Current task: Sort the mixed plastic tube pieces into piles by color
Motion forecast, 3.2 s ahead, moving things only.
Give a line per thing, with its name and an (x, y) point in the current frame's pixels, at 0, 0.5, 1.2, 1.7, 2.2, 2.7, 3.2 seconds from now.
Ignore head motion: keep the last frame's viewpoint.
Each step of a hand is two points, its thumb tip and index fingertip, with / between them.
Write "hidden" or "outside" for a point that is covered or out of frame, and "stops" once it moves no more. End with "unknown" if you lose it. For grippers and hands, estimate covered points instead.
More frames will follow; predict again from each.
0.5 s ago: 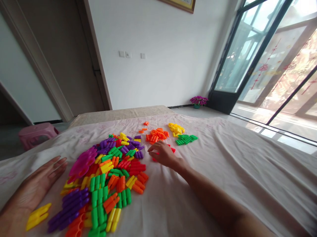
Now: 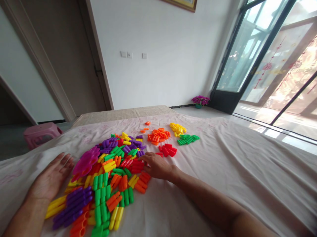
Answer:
red tube piece: (136, 166) (136, 164) (157, 156) (153, 155) hidden hidden hidden
red tube piece: (127, 162) (127, 162) (129, 161) (133, 160) (142, 159) (159, 157) hidden
left hand: (64, 162)/(63, 155) (104, 151)/(106, 148) (129, 159)/(128, 157) (134, 162)/(134, 159) (137, 162)/(138, 161) (135, 160)/(135, 160) (137, 161)/(136, 159)
right hand: (146, 167)/(139, 160) (143, 168)/(141, 159) (156, 148)/(154, 149) (153, 157)/(149, 151) (141, 164)/(135, 152) (156, 151)/(150, 145) (136, 163)/(138, 161)

